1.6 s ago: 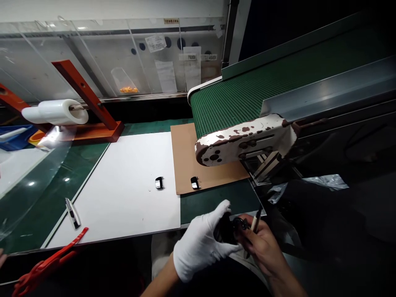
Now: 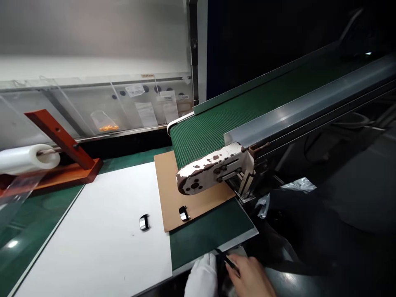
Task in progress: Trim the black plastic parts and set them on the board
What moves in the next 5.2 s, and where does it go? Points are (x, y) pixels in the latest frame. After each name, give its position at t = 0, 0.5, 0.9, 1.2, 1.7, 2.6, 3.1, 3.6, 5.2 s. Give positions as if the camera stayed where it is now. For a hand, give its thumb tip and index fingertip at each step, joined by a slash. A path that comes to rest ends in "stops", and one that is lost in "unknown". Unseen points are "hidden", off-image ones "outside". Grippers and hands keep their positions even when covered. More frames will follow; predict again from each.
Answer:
glossy black plastic part: hidden hidden hidden (205, 273) (213, 286) (208, 279) (209, 274) (209, 275) (131, 236)
pen-shaped trimming knife: (229, 262) (277, 234) (243, 226) hidden hidden (278, 251) (278, 247) hidden hidden
right hand: (228, 264)/(225, 269) (277, 228)/(268, 226) (245, 224)/(233, 225) outside/(233, 266) outside/(228, 265) outside/(228, 266) outside/(233, 267) outside/(238, 278) unknown

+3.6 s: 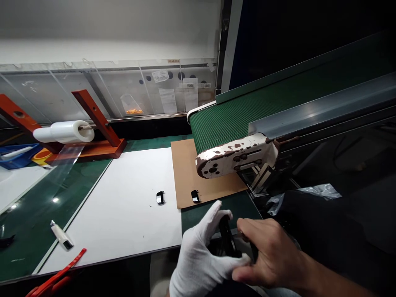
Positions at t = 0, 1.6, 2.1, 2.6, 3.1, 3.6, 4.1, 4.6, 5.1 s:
glossy black plastic part: (196, 196) (196, 196) (195, 196) (205, 208) (218, 229) (222, 234) (224, 244) (225, 241) (223, 238)
glossy black plastic part: (227, 237) (152, 204) (141, 212) stops
left hand: (243, 257)/(219, 203) (156, 209)/(154, 191) (198, 208)/(192, 183) (212, 218)/(202, 188) (216, 237)/(218, 205) (236, 255)/(218, 202) (242, 267)/(223, 206) (242, 264)/(222, 208) (242, 254)/(220, 208)

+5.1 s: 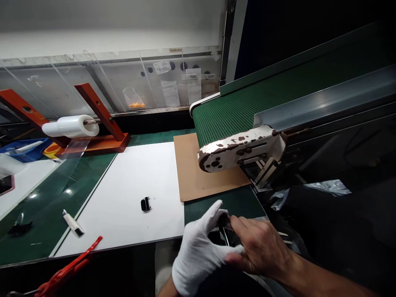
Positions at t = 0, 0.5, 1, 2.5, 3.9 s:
pen-shaped trimming knife: (285, 238) hidden hidden (295, 235) (269, 237)
left hand: (243, 247)/(222, 201) (240, 248)/(217, 196) (243, 255)/(217, 197) (237, 246)/(212, 196) (242, 254)/(217, 196)
right hand: (227, 261)/(230, 229) (225, 263)/(231, 235) (224, 277)/(231, 217) (222, 271)/(236, 238) (246, 235)/(248, 237)

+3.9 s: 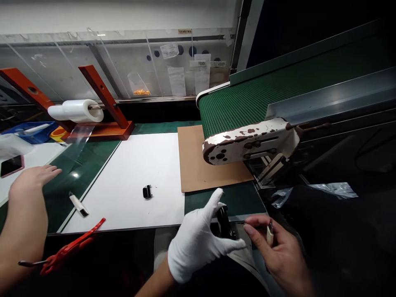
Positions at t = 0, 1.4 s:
glossy black plastic part: (223, 222) (230, 228)
pen-shaped trimming knife: (270, 233) (263, 237)
left hand: (241, 246)/(219, 188) (239, 247)/(226, 192)
right hand: (247, 228)/(248, 230) (240, 229)/(239, 239)

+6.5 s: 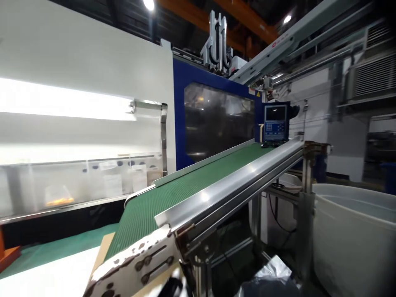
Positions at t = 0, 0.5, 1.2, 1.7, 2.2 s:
glossy black plastic part: (220, 223) outside outside outside outside
left hand: (203, 259)/(200, 227) outside outside outside outside

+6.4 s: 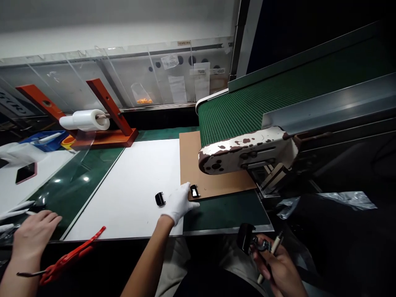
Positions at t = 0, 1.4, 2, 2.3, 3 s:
glossy black plastic part: (244, 238) (217, 251) (219, 247) stops
pen-shaped trimming knife: (272, 250) (250, 253) (235, 239) (224, 242) hidden
clear plastic sprue: (261, 245) (229, 249) hidden hidden hidden
right hand: (256, 240)/(250, 245) (226, 240)/(223, 242) (223, 242)/(221, 245) (232, 248)/(225, 245) unknown

